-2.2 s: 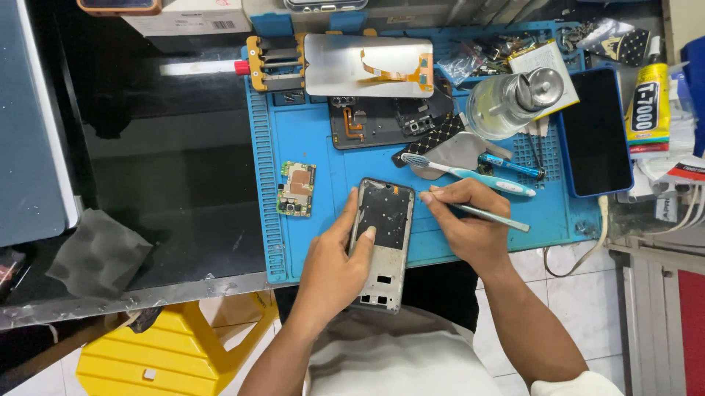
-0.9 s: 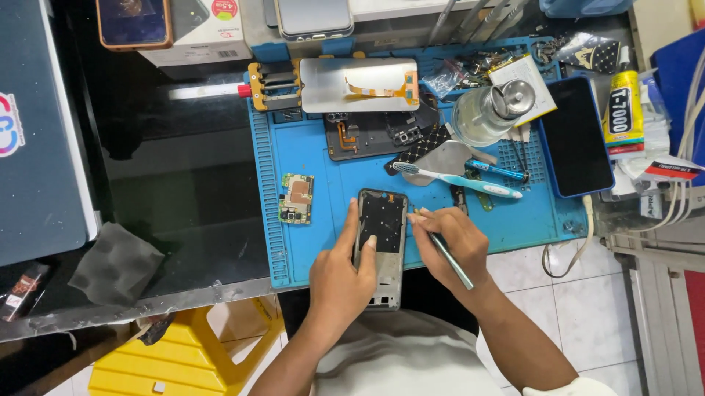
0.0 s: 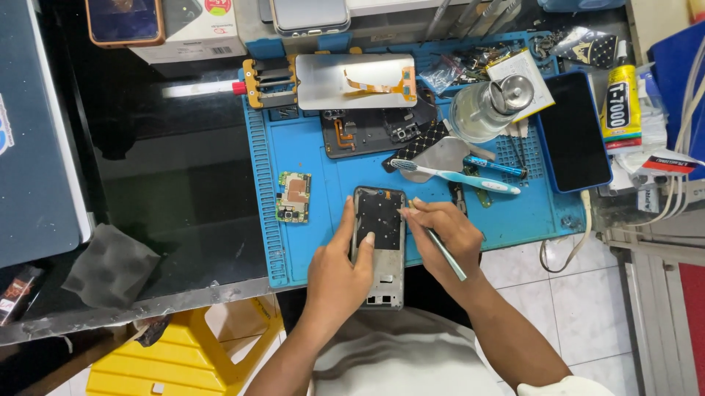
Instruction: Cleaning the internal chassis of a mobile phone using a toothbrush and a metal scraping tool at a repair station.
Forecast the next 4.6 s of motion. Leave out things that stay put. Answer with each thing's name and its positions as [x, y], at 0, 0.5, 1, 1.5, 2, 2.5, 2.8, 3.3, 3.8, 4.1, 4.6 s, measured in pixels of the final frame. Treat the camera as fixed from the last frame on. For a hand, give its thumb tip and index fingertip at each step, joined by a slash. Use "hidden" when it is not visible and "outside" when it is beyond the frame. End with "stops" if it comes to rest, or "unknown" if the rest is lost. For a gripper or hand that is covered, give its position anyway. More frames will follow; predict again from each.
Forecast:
metal scraping tool: [438, 244] [437, 248] [438, 245] [450, 245] [425, 236] [432, 231] [418, 227] [423, 225] [418, 223] [416, 223] [444, 232]
right hand: [403, 208]/[414, 223] [406, 212]/[413, 225] [405, 212]/[414, 225] [414, 212]/[418, 218] [430, 196]/[397, 192] [438, 195]/[409, 187] [405, 193]/[402, 191] [410, 187]/[414, 191] [401, 188]/[405, 192] [400, 188]/[409, 192] [424, 198]/[432, 201]

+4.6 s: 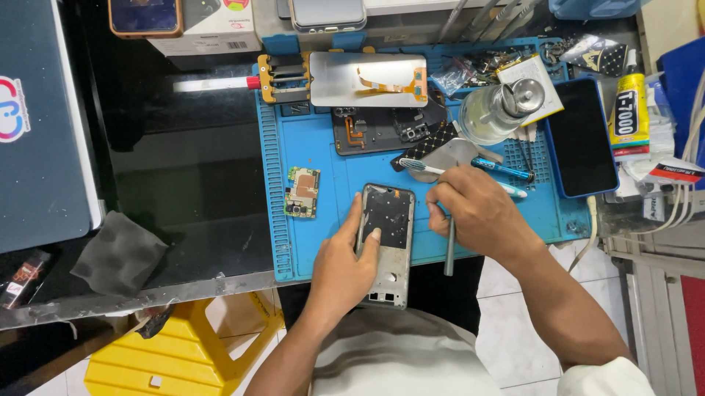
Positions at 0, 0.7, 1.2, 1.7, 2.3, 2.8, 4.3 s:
metal scraping tool: [452, 233] [434, 228] [426, 227] [457, 248] [473, 237] [461, 207] [448, 225]
left hand: [371, 239]/[361, 200] [374, 241]/[364, 202] [373, 239]/[363, 201] [371, 239]/[362, 201] [370, 233]/[350, 189] stops
right hand: [432, 199]/[440, 202] [423, 194]/[419, 192] [418, 190]/[424, 193] [437, 208]/[441, 212] [449, 206]/[424, 198] [414, 196]/[425, 195] [409, 202]/[419, 210]

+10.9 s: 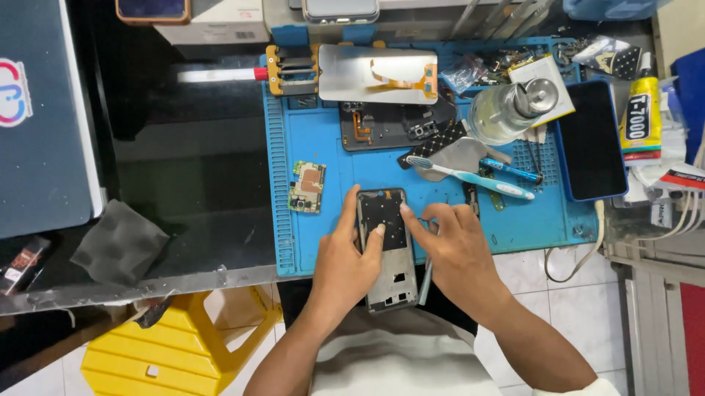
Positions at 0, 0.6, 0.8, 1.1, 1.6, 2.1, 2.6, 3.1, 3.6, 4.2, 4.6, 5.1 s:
metal scraping tool: [427, 270] [420, 268] [406, 258] [415, 258] [424, 257] [420, 251] [423, 256] [436, 243] [426, 242] [473, 235] [471, 209] [463, 212]
right hand: [441, 229]/[400, 211] [443, 235]/[402, 206] [432, 229]/[397, 193] [441, 231]/[399, 195] [450, 228]/[411, 195] [446, 229]/[401, 195] [444, 225]/[405, 199] [449, 215]/[409, 193] [443, 212]/[400, 195] [453, 205]/[430, 176] [418, 196]/[433, 197] [414, 199]/[426, 203]

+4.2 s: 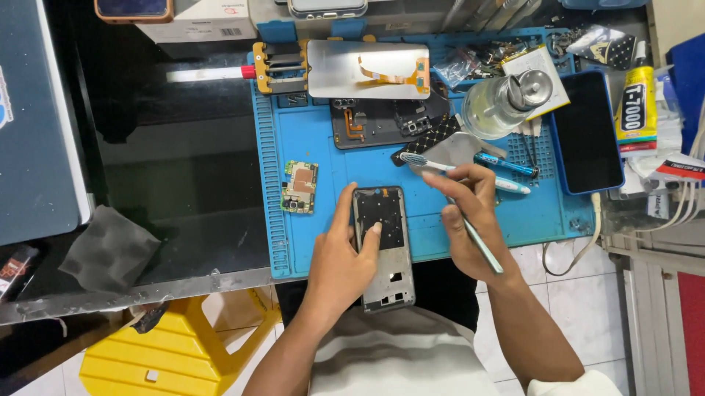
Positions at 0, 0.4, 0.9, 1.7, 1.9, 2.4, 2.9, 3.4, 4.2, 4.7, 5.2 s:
metal scraping tool: [471, 232] [470, 205] [461, 209] [459, 218] [459, 218] [456, 230] [438, 245] [435, 248] [432, 252] [432, 249] [437, 258]
right hand: [451, 202]/[428, 172] [416, 193]/[431, 194] [412, 195]/[424, 200] [412, 196]/[425, 205] [412, 196]/[425, 205] [416, 200]/[425, 213] [412, 207]/[415, 220] [407, 209]/[411, 222] [404, 213]/[410, 226] [405, 213]/[411, 226] [408, 218]/[414, 233]

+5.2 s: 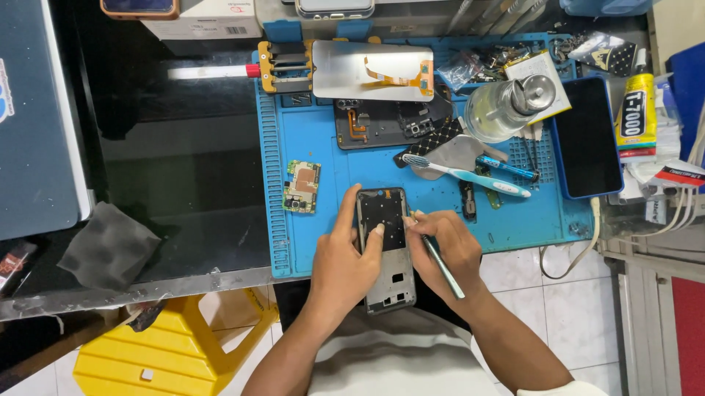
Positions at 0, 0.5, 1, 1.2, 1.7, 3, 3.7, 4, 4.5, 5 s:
metal scraping tool: [437, 259] [477, 214] [464, 240] [463, 248] [461, 227] [459, 235] [463, 225] [460, 255] [453, 239] [453, 237]
blue and white toothbrush: [466, 176] [466, 175] [455, 209] [455, 210] [462, 199] [458, 213] [467, 199] [459, 230] [454, 220] [453, 217]
right hand: [409, 219]/[415, 234] [464, 176]/[466, 163] [474, 205]/[447, 198] [481, 212]/[452, 198] [484, 207]/[454, 194] [480, 212]/[452, 203] [482, 217]/[456, 202] [474, 236]/[450, 224] [468, 234]/[446, 218] [474, 230]/[448, 217]

